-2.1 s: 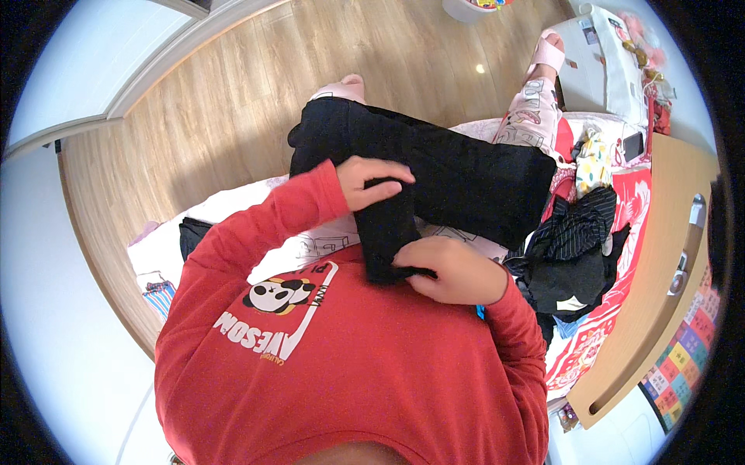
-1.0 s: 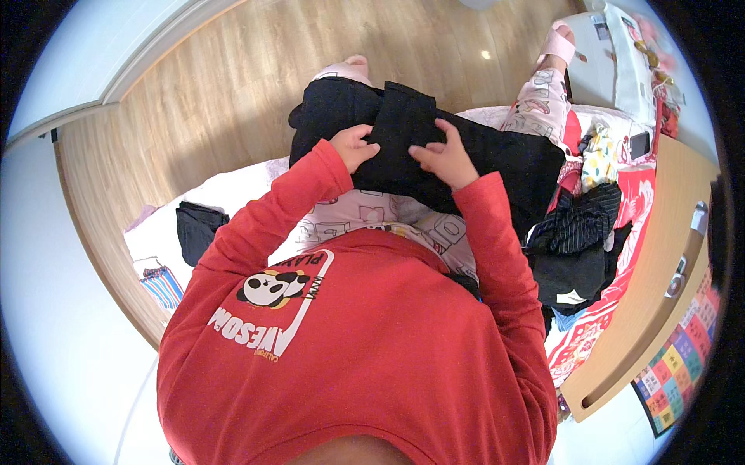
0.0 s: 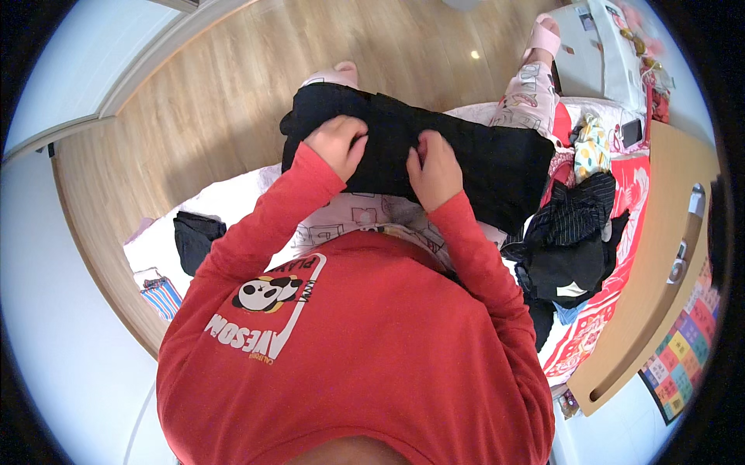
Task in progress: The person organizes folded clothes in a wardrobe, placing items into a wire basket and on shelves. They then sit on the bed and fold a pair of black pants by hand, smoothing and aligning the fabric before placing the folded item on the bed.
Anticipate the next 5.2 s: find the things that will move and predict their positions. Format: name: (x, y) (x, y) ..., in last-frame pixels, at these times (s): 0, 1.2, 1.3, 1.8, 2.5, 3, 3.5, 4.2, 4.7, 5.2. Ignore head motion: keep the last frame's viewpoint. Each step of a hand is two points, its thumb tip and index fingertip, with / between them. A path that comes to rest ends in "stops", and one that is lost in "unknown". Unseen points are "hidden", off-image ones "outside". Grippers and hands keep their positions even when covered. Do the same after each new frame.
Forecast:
black pants: (413, 149) (428, 155) (432, 155) (430, 154) (476, 170) (470, 180) (479, 182) (483, 182) (478, 175) (471, 182)
left hand: (368, 145)/(365, 135) (454, 217)/(462, 207) (468, 207)/(477, 200) (472, 204)/(476, 200) (524, 133)/(538, 129) (517, 168)/(527, 180) (521, 166)/(529, 176) (528, 144)/(537, 142) (538, 135)/(541, 133) (525, 187)/(534, 189)
right hand: (412, 150)/(417, 137) (539, 193)/(540, 179) (540, 195)/(540, 184) (510, 225)/(508, 219) (506, 232)/(511, 221) (505, 190)/(511, 185) (521, 183)/(511, 172) (516, 188)/(508, 186) (500, 212)/(495, 217) (506, 217)/(506, 208)

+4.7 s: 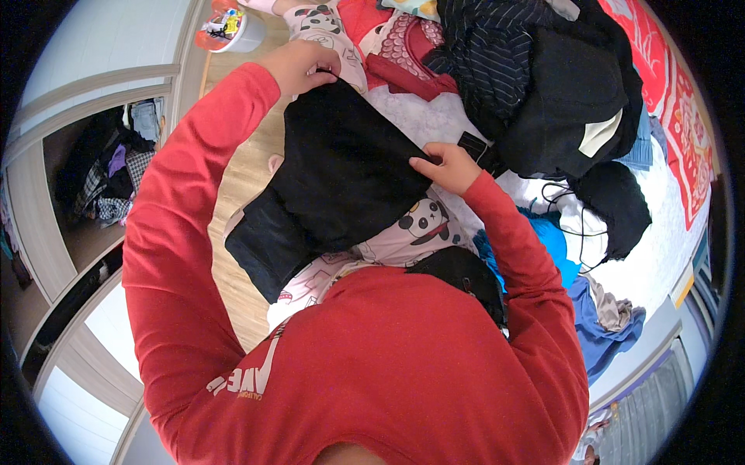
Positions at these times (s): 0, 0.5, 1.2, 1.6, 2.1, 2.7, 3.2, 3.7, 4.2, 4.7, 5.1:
black pants: (332, 184) (354, 180) (312, 198) (294, 224) (286, 235) (279, 255) (299, 224) (299, 226) (275, 219) (172, 383) (187, 384)
left hand: (328, 80)/(331, 71) (332, 167)/(334, 160) (274, 279)/(293, 271) (254, 268)/(264, 253) (239, 275)/(244, 261) (237, 289)/(245, 280) (289, 285)/(256, 282) (284, 277)/(283, 270) (228, 272)/(233, 252) (140, 394)/(117, 355) (93, 411)/(77, 386)
right hand: (411, 162)/(422, 166) (423, 158)/(424, 144) (280, 259)/(264, 252) (290, 292)/(266, 281) (288, 288)/(273, 287) (289, 303)/(278, 302) (280, 235)/(282, 223) (298, 278)/(260, 263) (260, 236)/(266, 223) (104, 411)/(102, 376) (87, 419)/(77, 402)

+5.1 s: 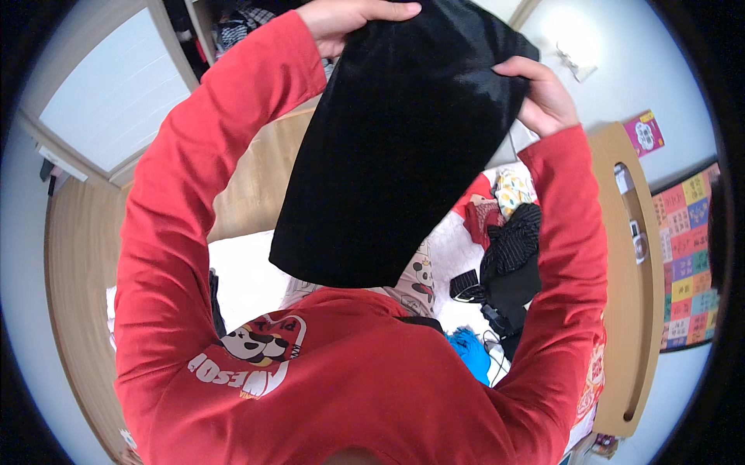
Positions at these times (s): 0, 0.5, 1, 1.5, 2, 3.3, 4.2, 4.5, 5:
black pants: (396, 139) (405, 114) (381, 232) (377, 212) (373, 222) (374, 214) (394, 129) (381, 194) (371, 224)
left hand: (415, 7)/(428, 13) (355, 143)/(369, 128) (349, 270)/(365, 266) (352, 204)/(359, 213) (345, 216)/(346, 229) (343, 216)/(365, 217) (368, 126)/(369, 124) (329, 219)/(341, 206) (342, 216)/(344, 221)
right hand: (506, 65)/(485, 46) (446, 160)/(430, 152) (402, 271)/(386, 268) (404, 224)/(399, 222) (398, 234)/(395, 239) (416, 221)/(397, 207) (428, 144)/(426, 134) (432, 216)/(431, 201) (408, 228)/(407, 223)

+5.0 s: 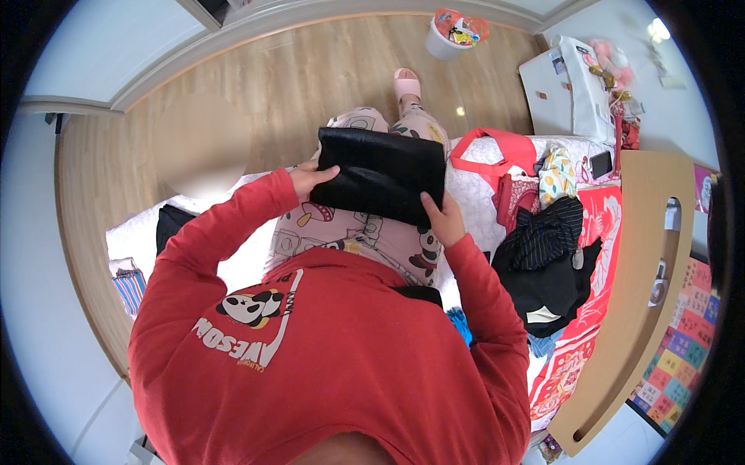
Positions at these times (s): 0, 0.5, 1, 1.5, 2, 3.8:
black pants: (380, 176) (376, 178) (381, 163) (414, 204) (405, 180) (227, 220)
left hand: (340, 172)/(344, 172) (335, 150)/(318, 143) (323, 154)/(337, 139) (384, 173)/(386, 176) (359, 182)/(368, 161) (256, 269)/(262, 265)
right hand: (420, 199)/(422, 189) (424, 170)/(443, 157) (440, 167)/(442, 149) (457, 200)/(461, 182) (464, 180)/(460, 158) (382, 269)/(378, 259)

